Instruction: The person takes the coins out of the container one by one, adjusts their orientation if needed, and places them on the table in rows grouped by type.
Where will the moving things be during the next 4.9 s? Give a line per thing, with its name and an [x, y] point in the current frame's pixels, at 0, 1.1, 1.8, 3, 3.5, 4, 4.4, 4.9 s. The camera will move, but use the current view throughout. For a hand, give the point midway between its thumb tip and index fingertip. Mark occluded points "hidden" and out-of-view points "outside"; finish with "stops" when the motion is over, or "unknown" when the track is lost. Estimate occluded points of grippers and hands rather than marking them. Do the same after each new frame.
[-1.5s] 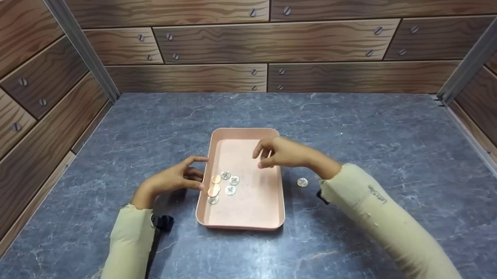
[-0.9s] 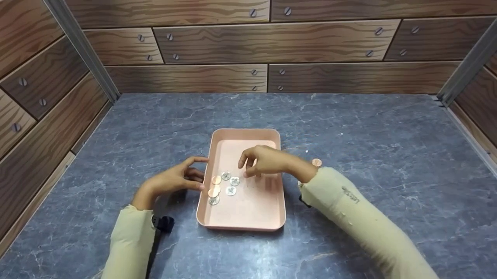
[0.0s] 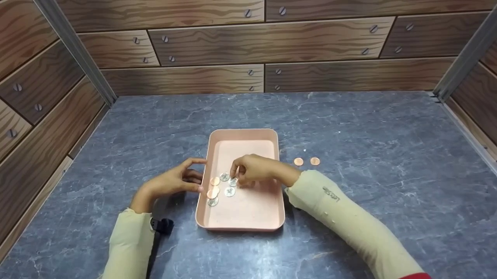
silver coin: [233, 182] [235, 182] [237, 181] [266, 167] [286, 171] [307, 177] [313, 181] [315, 182]
right hand: [245, 184] [246, 184] [248, 182] [274, 170] [294, 174] [313, 180] [320, 183] [321, 185]

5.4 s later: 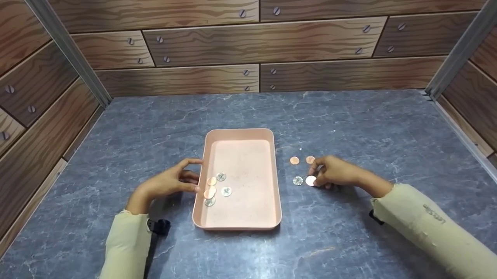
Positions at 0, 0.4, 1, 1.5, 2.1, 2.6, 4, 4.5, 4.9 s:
right hand: [318, 185] [318, 185] [317, 185] [317, 185] [317, 185] [316, 185] [277, 180] [258, 185] [248, 186]

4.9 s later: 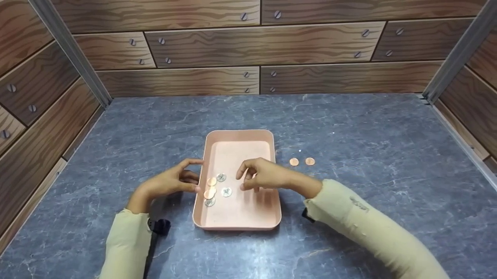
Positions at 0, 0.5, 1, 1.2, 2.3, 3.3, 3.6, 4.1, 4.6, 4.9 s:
silver coin: [226, 192] [226, 192] [226, 192] [226, 192] [226, 192] [227, 191] [227, 190] [228, 189] [232, 184] [242, 179]
right hand: [248, 187] [241, 189] [238, 192] [239, 193] [236, 195] [239, 192] [238, 192] [239, 190] [243, 185] [250, 180]

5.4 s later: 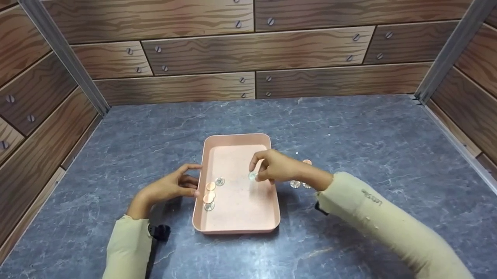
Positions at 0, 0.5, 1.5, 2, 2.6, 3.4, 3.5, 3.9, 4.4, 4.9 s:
silver coin: [253, 177] [279, 173] [318, 182] stops
right hand: [262, 179] [285, 177] [325, 185] [327, 185] [328, 186] [326, 187] [327, 187] [327, 186] [326, 187] [320, 174]

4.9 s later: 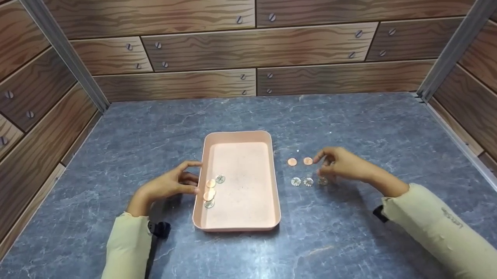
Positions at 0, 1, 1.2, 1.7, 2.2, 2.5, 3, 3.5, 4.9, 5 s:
right hand: [321, 172] [255, 169] [248, 169] [228, 173] [220, 179] [220, 183] [222, 193] [221, 197] stops

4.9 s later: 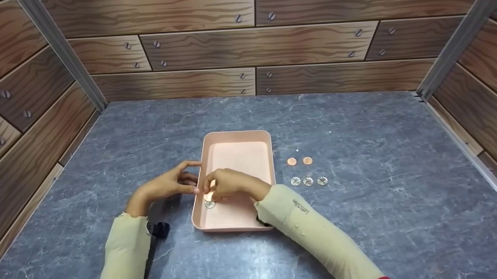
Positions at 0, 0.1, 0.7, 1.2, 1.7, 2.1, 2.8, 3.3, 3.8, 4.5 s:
copper coin: [208, 197] [209, 197] [211, 197] [212, 197] [212, 196] [213, 195] [214, 188] [225, 183] [245, 176] [279, 166]
right hand: [220, 199] [221, 200] [223, 198] [225, 197] [223, 197] [225, 195] [225, 190] [235, 185] [253, 178] [285, 169]

